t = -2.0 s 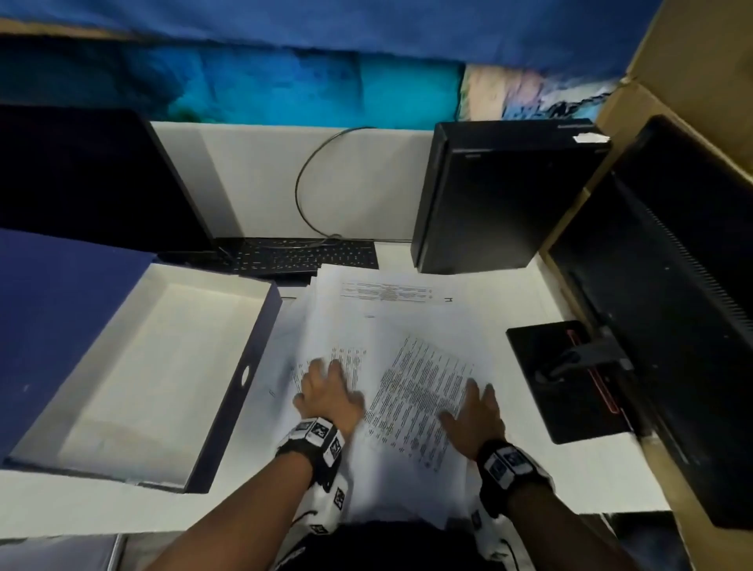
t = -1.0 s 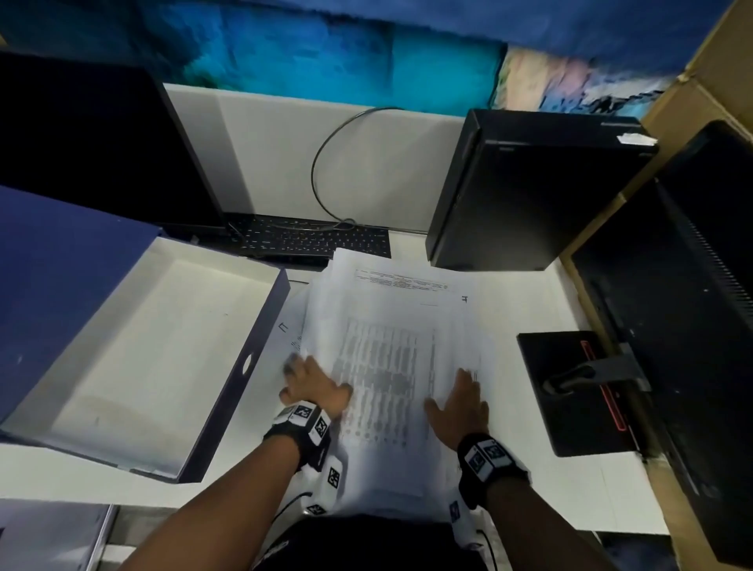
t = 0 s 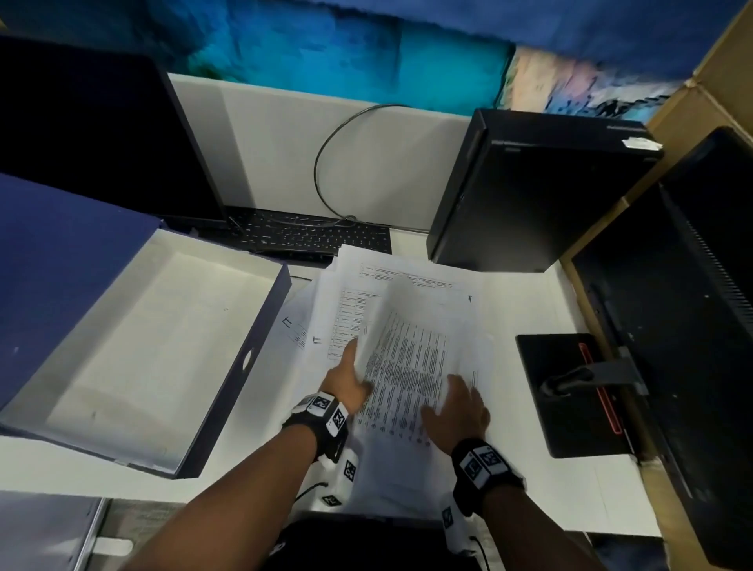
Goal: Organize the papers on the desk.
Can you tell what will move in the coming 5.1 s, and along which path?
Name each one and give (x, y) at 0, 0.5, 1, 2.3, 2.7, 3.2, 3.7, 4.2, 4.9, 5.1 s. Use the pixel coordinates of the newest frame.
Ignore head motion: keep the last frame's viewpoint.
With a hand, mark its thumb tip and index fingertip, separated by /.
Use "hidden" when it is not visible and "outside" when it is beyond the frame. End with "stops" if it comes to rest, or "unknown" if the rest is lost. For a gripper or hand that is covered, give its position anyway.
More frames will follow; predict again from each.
stack of printed white papers: (394, 377) (372, 376) (368, 376) (404, 382) (414, 384) (417, 382) (419, 385) (435, 389) (446, 395) (446, 395)
left hand: (371, 380)/(355, 336) (295, 384)/(262, 370) (291, 389)/(266, 370) (325, 359)/(305, 347) (358, 381)/(336, 356) (367, 362)/(344, 349) (371, 366)/(362, 362) (352, 382)/(334, 340) (369, 383)/(374, 342) (353, 373)/(340, 362)
right hand: (425, 405)/(452, 375) (436, 400)/(439, 372) (432, 383)/(437, 362) (475, 403)/(471, 391) (480, 408)/(497, 393) (468, 398)/(486, 382) (456, 405)/(462, 393) (489, 414)/(497, 400) (483, 414)/(488, 402) (477, 410)/(487, 402)

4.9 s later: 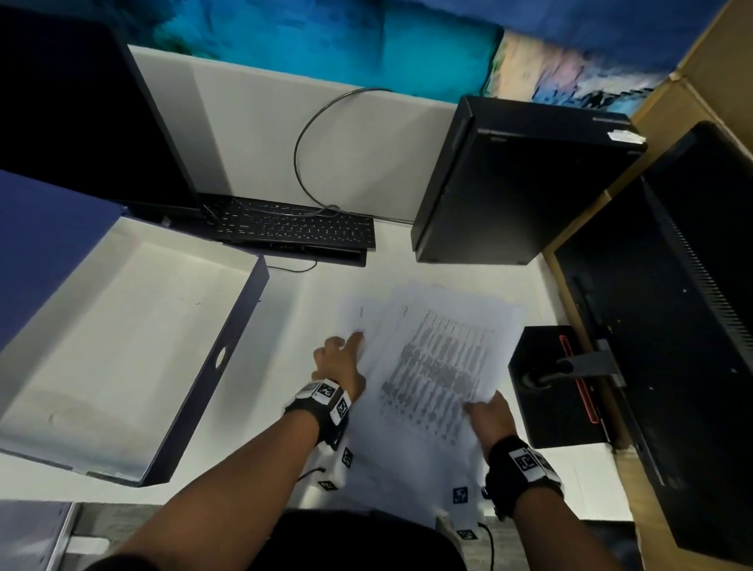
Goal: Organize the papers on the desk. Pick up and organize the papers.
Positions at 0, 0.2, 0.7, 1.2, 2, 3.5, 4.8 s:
stack of printed white papers: (429, 389) (429, 389) (421, 321) (425, 281) (428, 272) (413, 287) (437, 312)
left hand: (351, 377)/(357, 336) (335, 367)/(322, 356) (365, 348)/(359, 328) (375, 290)/(360, 249) (363, 259)/(363, 224) (365, 269)/(363, 237) (382, 269)/(399, 250)
right hand: (465, 407)/(471, 394) (459, 402)/(469, 394) (442, 370)/(454, 350) (476, 322)/(487, 297) (492, 311)/(522, 267) (460, 300)/(484, 271) (503, 319)/(515, 293)

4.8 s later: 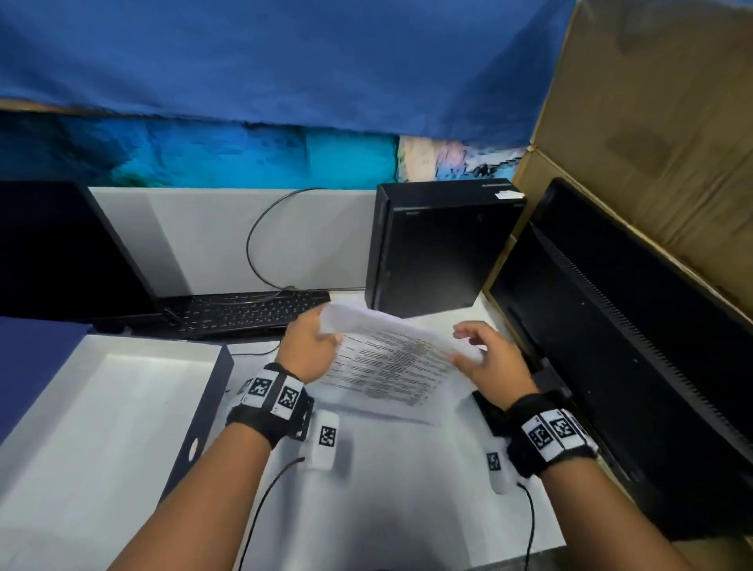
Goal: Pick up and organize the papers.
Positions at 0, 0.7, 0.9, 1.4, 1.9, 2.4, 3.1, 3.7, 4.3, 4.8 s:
stack of printed white papers: (392, 363) (374, 361) (373, 362) (374, 363) (376, 364) (380, 316) (372, 345) (371, 349) (374, 344) (373, 354)
left hand: (336, 335)/(349, 315) (308, 371)/(300, 346) (302, 332)/(299, 342) (293, 331)/(298, 334) (323, 335)/(324, 331) (331, 287)/(308, 257) (330, 311)/(315, 302) (330, 302)/(312, 284) (331, 356)/(326, 333) (331, 361)/(326, 343)
right hand: (450, 357)/(454, 333) (444, 374)/(450, 358) (446, 362)/(455, 352) (458, 352)/(457, 351) (397, 341)/(403, 303) (433, 290)/(429, 269) (415, 324)/(428, 310) (432, 295)/(435, 298) (412, 358)/(423, 338) (349, 322)/(333, 296)

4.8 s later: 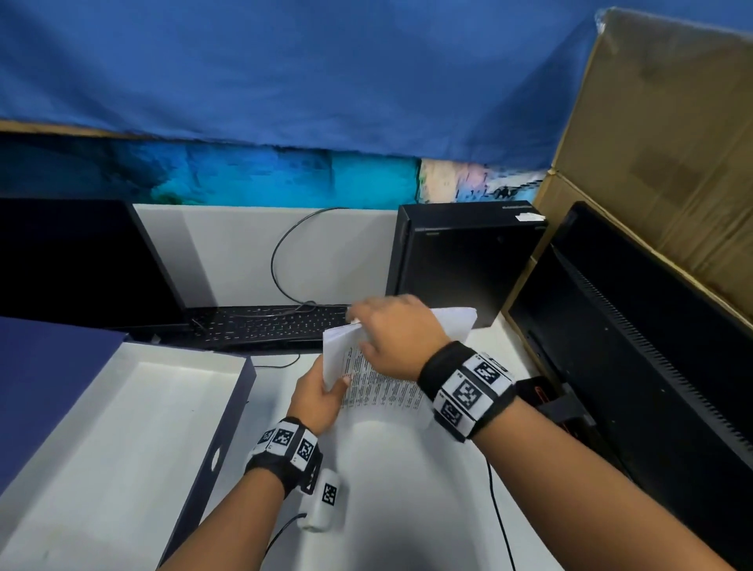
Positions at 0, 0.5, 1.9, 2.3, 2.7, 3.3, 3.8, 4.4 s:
stack of printed white papers: (391, 371) (421, 369) (392, 350) (392, 367) stops
left hand: (348, 377)/(343, 358) (338, 361)/(330, 345) (358, 308)/(291, 276) (350, 356)/(337, 335) (353, 347)/(335, 326) (327, 298)/(339, 298) (339, 341)/(337, 328) (341, 366)/(335, 349)
right hand: (368, 339)/(354, 312) (493, 336)/(488, 319) (432, 326)/(432, 305) (422, 372)/(434, 351) (424, 364)/(442, 339) (450, 314)/(452, 312) (442, 341)/(447, 332) (429, 368)/(443, 350)

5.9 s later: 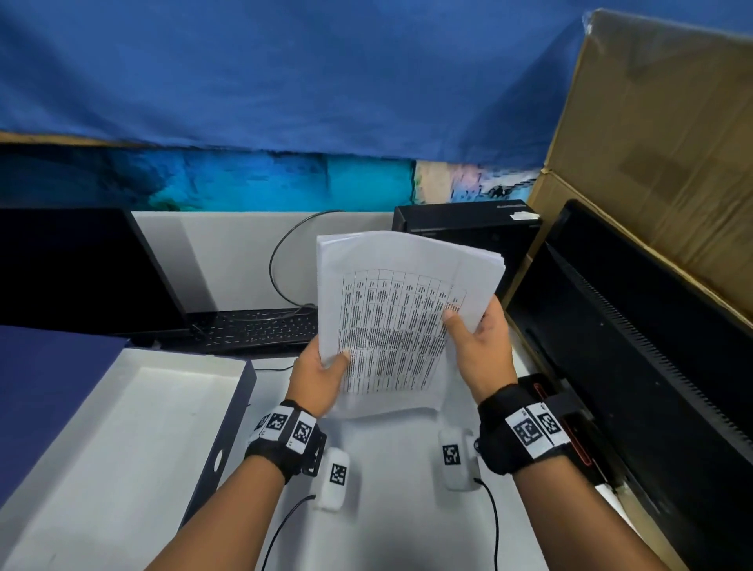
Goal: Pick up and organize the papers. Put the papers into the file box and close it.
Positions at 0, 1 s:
stack of printed white papers: (397, 326) (295, 404)
left hand: (347, 353)/(347, 332) outside
right hand: (449, 312)/(459, 292) (404, 403)/(385, 393)

